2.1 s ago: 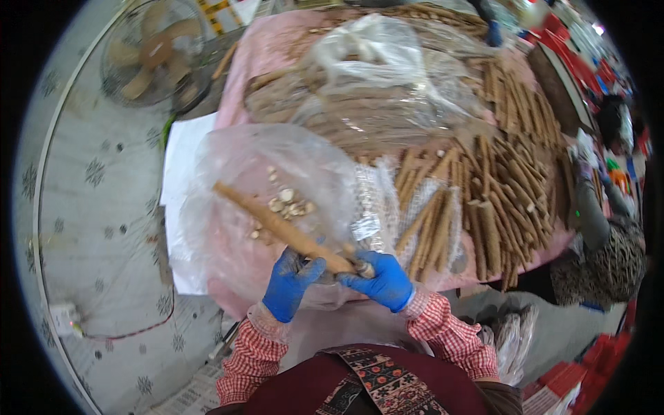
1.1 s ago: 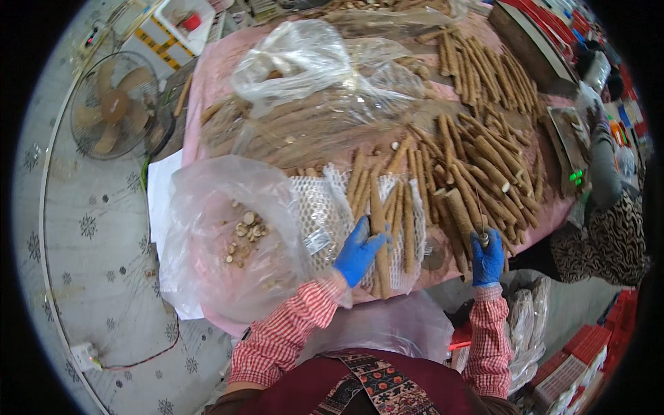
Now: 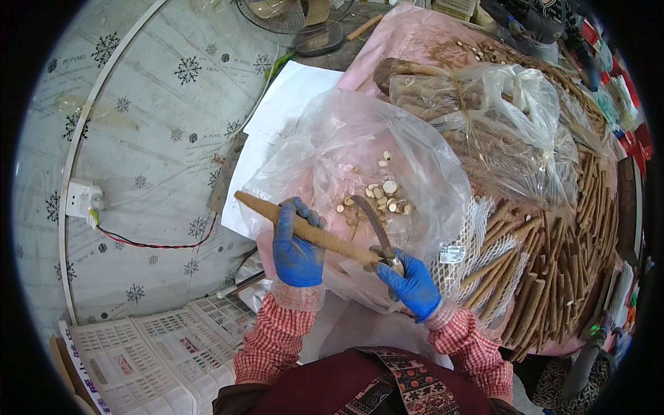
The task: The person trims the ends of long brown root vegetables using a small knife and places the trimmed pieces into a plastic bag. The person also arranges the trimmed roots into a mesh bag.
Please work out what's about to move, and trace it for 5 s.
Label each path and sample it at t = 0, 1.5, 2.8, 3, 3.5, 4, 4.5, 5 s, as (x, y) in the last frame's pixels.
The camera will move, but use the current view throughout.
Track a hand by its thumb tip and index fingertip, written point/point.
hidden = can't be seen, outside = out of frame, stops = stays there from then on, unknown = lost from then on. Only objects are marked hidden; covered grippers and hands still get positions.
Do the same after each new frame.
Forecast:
small curved knife: (378, 230) (387, 211) (532, 294) (485, 264) (422, 227) (416, 217) (376, 246) (373, 215)
thick tapered brown root: (308, 230) (319, 245) hidden hidden hidden hidden hidden hidden
slender brown root: hidden hidden (492, 250) (449, 241) (355, 237) (327, 238) (322, 244) (306, 237)
left hand: (288, 210)/(295, 199) (312, 246)/(323, 235) (481, 268)/(483, 268) (440, 260)/(445, 258) (353, 252)/(360, 243) (335, 232)/(347, 225) (323, 237)/(334, 225) (305, 232)/(316, 218)
right hand: (380, 266)/(378, 261) (386, 239)/(388, 240) (521, 298)/(524, 301) (484, 271)/(492, 274) (417, 228)/(425, 228) (388, 255)/(384, 246) (378, 254)/(389, 255) (376, 238)/(385, 235)

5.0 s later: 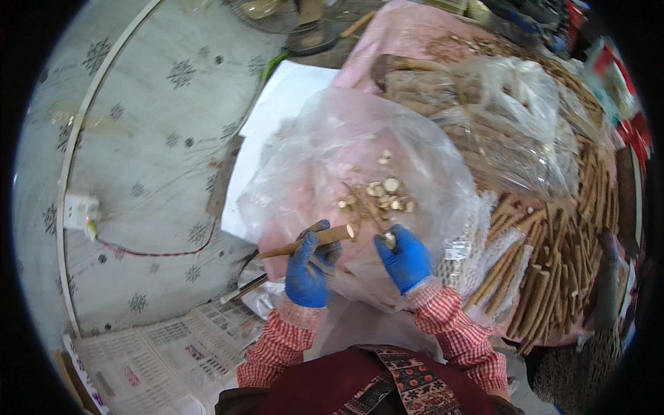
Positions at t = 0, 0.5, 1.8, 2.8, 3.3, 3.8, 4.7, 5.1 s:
small curved knife: (373, 216) (520, 269) (476, 235) (418, 222) (384, 236) (422, 208) (562, 326) (554, 300)
slender brown root: (307, 242) (477, 249) hidden hidden hidden hidden hidden hidden
long thin brown root: (492, 272) hidden (436, 241) (324, 241) (322, 248) (324, 231) hidden hidden
straight thin brown root: (502, 276) (502, 276) (502, 276) (502, 276) (502, 276) (502, 276) (505, 261) (508, 250)
left hand: (306, 237)/(316, 222) (462, 289)/(462, 267) (424, 262)/(426, 254) (353, 237)/(364, 226) (345, 236)/(354, 221) (366, 235)/(369, 228) (493, 282)/(488, 264) (493, 272)/(494, 267)
right hand: (379, 239)/(387, 235) (493, 283)/(496, 273) (478, 248)/(488, 248) (399, 258)/(396, 243) (391, 249)/(404, 248) (407, 239)/(406, 238) (554, 332)/(559, 332) (540, 307)/(544, 306)

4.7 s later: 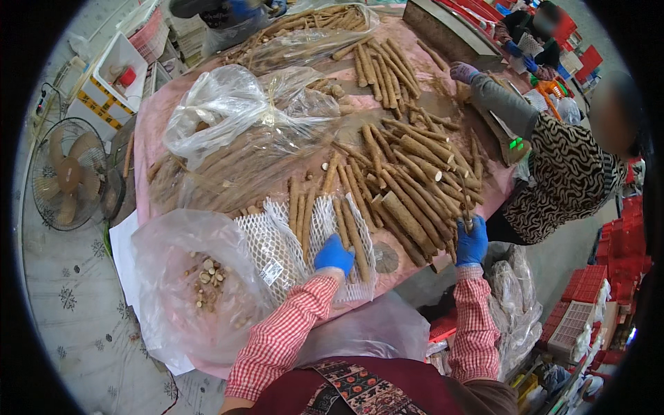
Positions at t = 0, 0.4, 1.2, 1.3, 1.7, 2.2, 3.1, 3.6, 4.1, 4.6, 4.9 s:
small curved knife: (466, 207) (418, 210) (222, 307) (213, 311) (228, 288) (202, 289) (207, 297) (267, 259) (486, 196) (449, 186) (307, 261)
straight thin brown root: (341, 226) (307, 232) (198, 321) (195, 327) (175, 346) (162, 351) (165, 356) (210, 303) hidden hidden hidden
medium brown root: (356, 241) (356, 241) (356, 241) (356, 241) (356, 241) (356, 241) (356, 241) (356, 241) (354, 235) (310, 246) (240, 287)
left hand: (352, 249)/(337, 240) (319, 257)/(322, 249) (216, 328)/(212, 317) (214, 330)/(209, 320) (193, 339)/(189, 331) (182, 337)/(183, 327) (181, 338)/(180, 330) (248, 301)/(251, 295) (362, 240)/(344, 234) (312, 236)/(321, 231) (249, 299)/(247, 283)
right hand: (463, 221)/(469, 214) (408, 229)/(413, 224) (223, 310)/(227, 303) (222, 313)/(224, 306) (236, 296)/(243, 291) (217, 327)/(213, 320) (210, 305)/(215, 298) (269, 298)/(267, 291) (465, 211)/(468, 207) (436, 207)/(437, 209) (299, 267)/(308, 259)

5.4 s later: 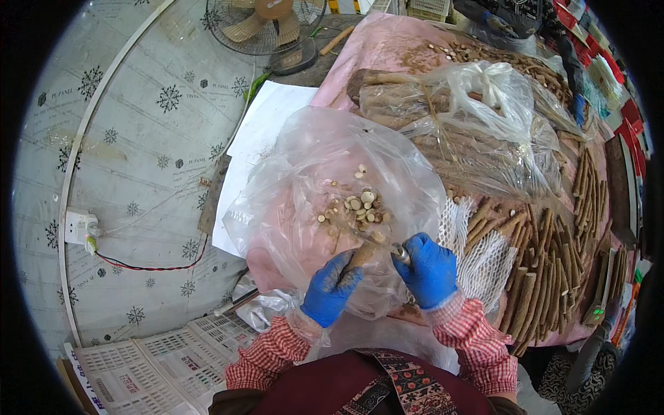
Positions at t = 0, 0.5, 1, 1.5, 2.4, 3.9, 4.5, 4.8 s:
small curved knife: (373, 240) (372, 235) (397, 230) (371, 250) (538, 293) (439, 256) (388, 219) (372, 227)
medium brown root: (358, 259) (297, 242) (309, 253) (298, 257) (492, 263) hidden hidden hidden
short thin brown root: (492, 234) (492, 234) (492, 234) (492, 234) (492, 234) (426, 260) (327, 249) (323, 250)
left hand: (358, 274)/(355, 256) (282, 231)/(292, 224) (327, 247)/(333, 238) (308, 253)/(316, 241) (474, 298)/(477, 274) (426, 270)/(427, 259) (327, 242)/(325, 233) (307, 238)/(306, 227)
right hand: (397, 252)/(408, 249) (367, 267)/(361, 265) (380, 258)/(388, 254) (367, 253)/(376, 252) (508, 305)/(505, 305) (461, 279)/(474, 276) (390, 247)/(394, 243) (362, 266)/(359, 254)

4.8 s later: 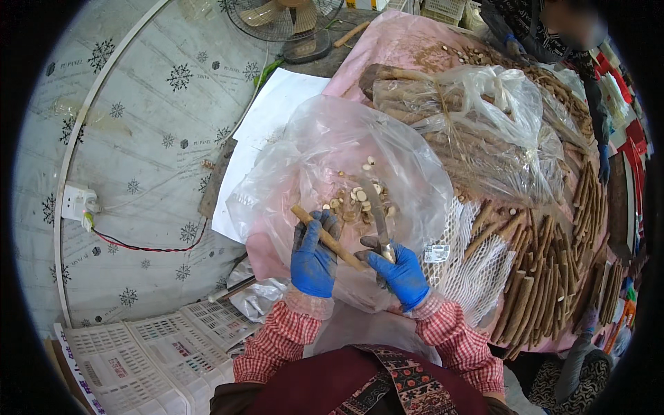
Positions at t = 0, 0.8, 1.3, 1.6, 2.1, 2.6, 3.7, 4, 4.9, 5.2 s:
small curved knife: (379, 218) (373, 243) (373, 231) (391, 223) (570, 315) (564, 319) (526, 254) (486, 245) (380, 241) (401, 243)
short thin brown root: (328, 239) (325, 244) (299, 239) (352, 246) hidden hidden hidden hidden hidden hidden
short stout brown root: (482, 217) (482, 217) (482, 217) (482, 217) (482, 217) (482, 217) (474, 274) (435, 254) (351, 244) (352, 236)
left hand: (313, 226)/(313, 214) (336, 240)/(339, 230) (306, 237)/(310, 228) (363, 246)/(364, 241) (480, 276)/(479, 257) (477, 258)/(471, 243) (471, 280)/(473, 271) (440, 265)/(442, 246) (362, 254)/(359, 242) (359, 251)/(357, 239)
right hand: (368, 257)/(364, 245) (374, 260)/(386, 256) (369, 241)/(378, 238) (389, 256)/(389, 249) (548, 314)/(552, 313) (548, 328)/(551, 329) (511, 279)/(509, 268) (462, 269)/(458, 263) (397, 252)/(405, 246) (394, 248)/(403, 241)

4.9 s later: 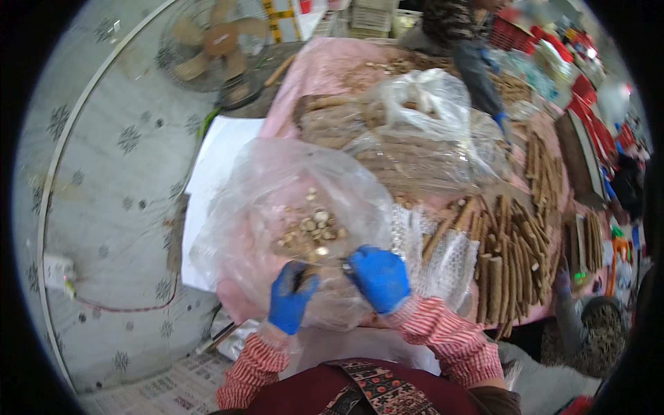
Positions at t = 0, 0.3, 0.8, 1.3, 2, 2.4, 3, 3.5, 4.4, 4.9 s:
small curved knife: (330, 264) (349, 260) (378, 237) (385, 241) (392, 291) (418, 265) (335, 274) (351, 243) (551, 276) (534, 265)
short stout brown root: (308, 272) (309, 264) (345, 273) (355, 274) (379, 271) (369, 263) (333, 273) (299, 254) hidden hidden
left hand: (318, 278)/(313, 268) (315, 276)/(312, 266) (356, 283)/(354, 268) (362, 287)/(361, 274) (388, 289)/(388, 260) (379, 278)/(377, 264) (339, 286)/(332, 273) (276, 251)/(285, 246) (436, 270)/(436, 257) (431, 246)/(424, 234)
right hand: (349, 269)/(355, 262) (343, 266)/(351, 258) (379, 265)/(381, 260) (384, 268)/(386, 265) (400, 263)/(389, 270) (407, 273)/(416, 270) (364, 276)/(376, 270) (354, 271)/(361, 267) (535, 284)/(540, 283) (529, 274)/(536, 269)

